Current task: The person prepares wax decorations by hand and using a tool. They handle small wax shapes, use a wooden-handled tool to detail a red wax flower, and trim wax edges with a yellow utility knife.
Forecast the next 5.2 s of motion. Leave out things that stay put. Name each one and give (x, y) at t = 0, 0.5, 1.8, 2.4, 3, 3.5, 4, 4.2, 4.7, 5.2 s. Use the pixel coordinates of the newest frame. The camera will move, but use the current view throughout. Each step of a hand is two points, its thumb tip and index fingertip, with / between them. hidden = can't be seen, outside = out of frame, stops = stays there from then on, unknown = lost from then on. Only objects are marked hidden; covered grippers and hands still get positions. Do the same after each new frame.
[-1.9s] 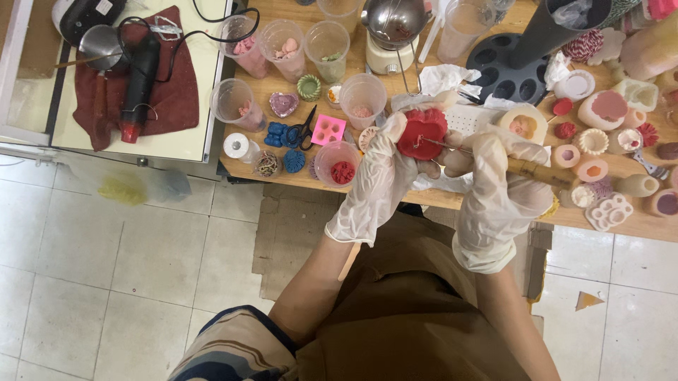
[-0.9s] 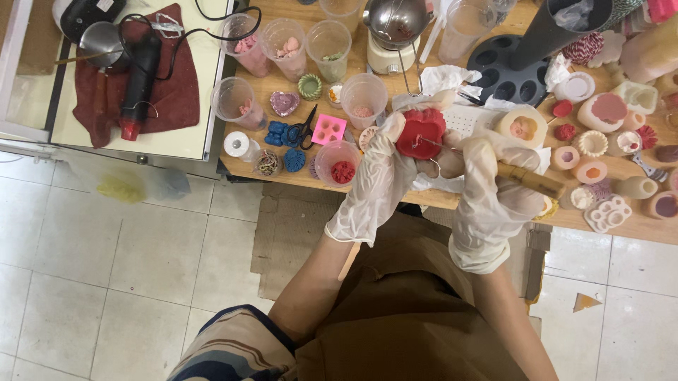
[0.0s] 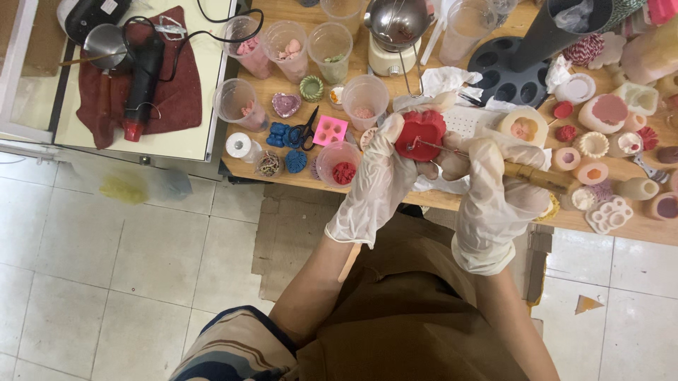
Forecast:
large red wax flower: (421, 134) (420, 133) (351, 141) (356, 159) (360, 160) (376, 150) (373, 158) (372, 153) (382, 154) (435, 158)
wooden-handled awl: (509, 168) (490, 183) (371, 139) (373, 151) (374, 147) (405, 143) (397, 140) (403, 137) (419, 139) (509, 151)
left hand: (391, 118)/(426, 115) (394, 117)/(429, 110) (337, 148)/(339, 129) (352, 168)/(347, 152) (347, 159)/(344, 155) (348, 159)/(347, 143) (371, 159)/(368, 150) (366, 143)/(367, 133) (388, 147)/(389, 142) (460, 151)/(466, 141)
right hand: (482, 149)/(477, 149) (461, 159)/(454, 164) (349, 144)/(357, 127) (353, 152)/(358, 144) (356, 149)/(360, 137) (381, 137)/(384, 131) (376, 140)/(375, 138) (380, 137)/(379, 135) (396, 136)/(400, 127) (481, 151)/(492, 131)

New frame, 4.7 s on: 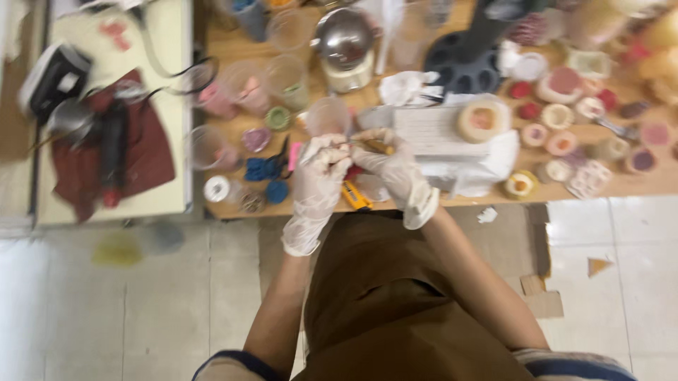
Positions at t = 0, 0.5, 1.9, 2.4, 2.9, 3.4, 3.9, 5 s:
large red wax flower: (354, 164) (404, 160) (613, 214) (624, 203) stops
wooden-handled awl: (377, 147) (462, 145) (669, 207) (619, 142) (569, 76) (516, 153) (527, 152) hidden
small red wax rose: (519, 90) (519, 90) (519, 90) (464, 121) (415, 149) (370, 174) (273, 170) (303, 192)
yellow utility knife: (353, 194) (353, 194) (353, 194) (353, 194) (353, 194) (353, 194) (353, 194) (370, 201)
left hand: (349, 160)/(348, 156) (417, 152)/(422, 141) (517, 131)/(522, 128) (488, 127)/(493, 123) (465, 124)/(473, 119) (398, 142)/(410, 146) (263, 149)/(285, 144) (273, 192)/(287, 177)
right hand: (355, 149)/(357, 139) (435, 150)/(442, 128) (677, 190)/outside (542, 101)/(547, 101) (556, 75)/(570, 80) (516, 136)/(506, 124) (542, 118)/(534, 137) (377, 221)/(390, 195)

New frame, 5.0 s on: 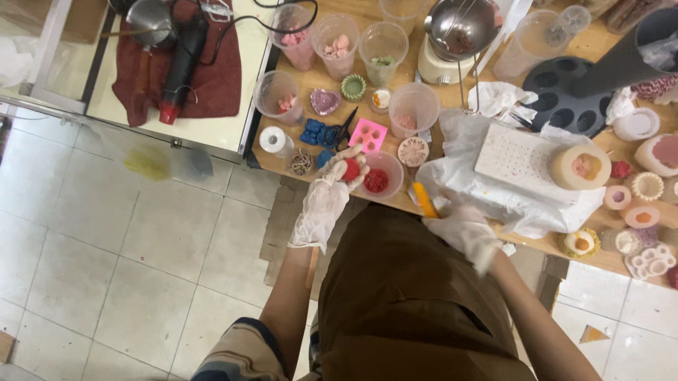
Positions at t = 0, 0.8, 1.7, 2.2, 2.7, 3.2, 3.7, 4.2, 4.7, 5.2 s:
small red wax rose: (349, 169) (363, 173) (365, 176) (366, 180) (366, 175) (363, 170) (363, 171) (361, 172) (363, 176) (360, 168)
yellow utility knife: (424, 200) (399, 203) (401, 197) (398, 196) (409, 191) (401, 196) (403, 195) (402, 193) (407, 191) (402, 200)
left hand: (339, 163)/(354, 152) (347, 164)/(369, 158) (352, 164)/(374, 163) (353, 168)/(373, 165) (354, 169)/(369, 163) (365, 178)/(366, 153) (361, 182)/(367, 163) (358, 179)/(366, 163) (365, 187)/(363, 165) (373, 182)/(364, 151)
right hand: (426, 222)/(444, 201) (393, 217)/(401, 196) (394, 208)/(399, 186) (393, 208)/(399, 187) (401, 201)/(408, 184) (396, 206)/(402, 191) (395, 204)/(398, 189) (395, 205)/(399, 190) (399, 198)/(407, 188) (395, 211)/(404, 195)

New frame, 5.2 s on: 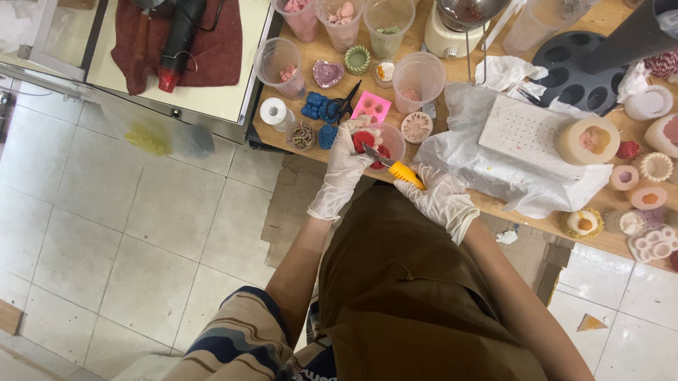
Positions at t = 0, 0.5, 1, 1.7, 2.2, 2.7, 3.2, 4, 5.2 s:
yellow utility knife: (405, 174) (406, 168) (410, 168) (410, 170) (407, 164) (416, 185) (410, 171) (415, 162) (407, 174)
right hand: (396, 184)/(407, 169) (398, 177)/(403, 160) (399, 177)/(406, 157) (401, 180)/(411, 164) (399, 176)/(410, 161) (406, 160)/(412, 190) (401, 178)/(407, 171) (406, 174)/(414, 153) (399, 187)/(409, 167)

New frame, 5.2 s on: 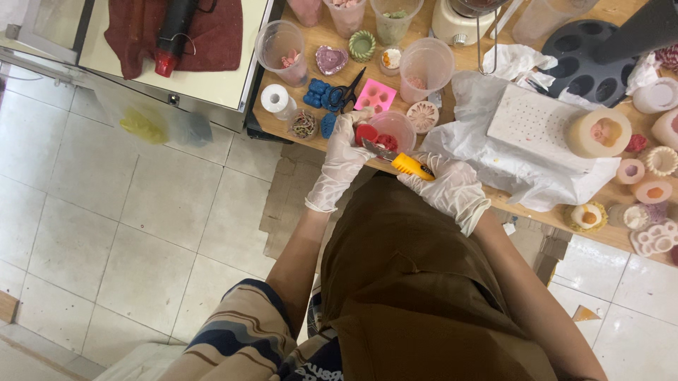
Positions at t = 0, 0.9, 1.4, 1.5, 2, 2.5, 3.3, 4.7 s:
small red wax rose: (366, 134) (360, 131) hidden hidden hidden (379, 136) (412, 126) (564, 140)
yellow utility knife: (410, 165) (419, 155) (421, 162) (423, 165) (429, 161) (462, 169) (500, 179) (650, 164)
round cream silicone mold: (600, 133) (600, 133) (600, 133) (600, 133) (600, 133) (600, 133) (600, 133) (620, 143)
left hand: (383, 150)/(368, 115) (371, 144)/(364, 113) (393, 140)/(372, 104) (390, 134)/(373, 101) (391, 129)/(374, 105) (386, 114)/(389, 111) (419, 140)/(432, 113) (557, 161)/(576, 130)
right hand: (402, 178)/(412, 158) (408, 166)/(423, 148) (412, 174)/(431, 154) (415, 175)/(433, 157) (418, 169)/(445, 160) (459, 154)/(450, 160) (509, 169)/(492, 162) (608, 160)/(656, 124)

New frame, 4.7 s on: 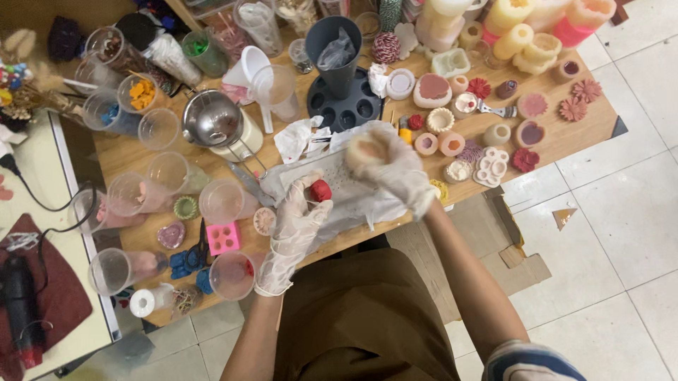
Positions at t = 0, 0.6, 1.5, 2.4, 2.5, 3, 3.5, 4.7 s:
wooden-handled awl: hidden hidden hidden (419, 118) (392, 136) (340, 162) (334, 169) (320, 173)
round cream silicone mold: (367, 155) (440, 111) (386, 108) stops
left hand: (329, 207)/(321, 178) (332, 201)/(326, 174) (338, 195)/(331, 165) (337, 200)/(326, 173) stops
right hand: (363, 177)/(372, 129) (430, 132)/(458, 94) (396, 131)/(402, 130) (420, 113)/(419, 118) (387, 129)/(398, 130) (327, 171)/(332, 160) (325, 176)/(326, 165) (315, 180)/(312, 173)

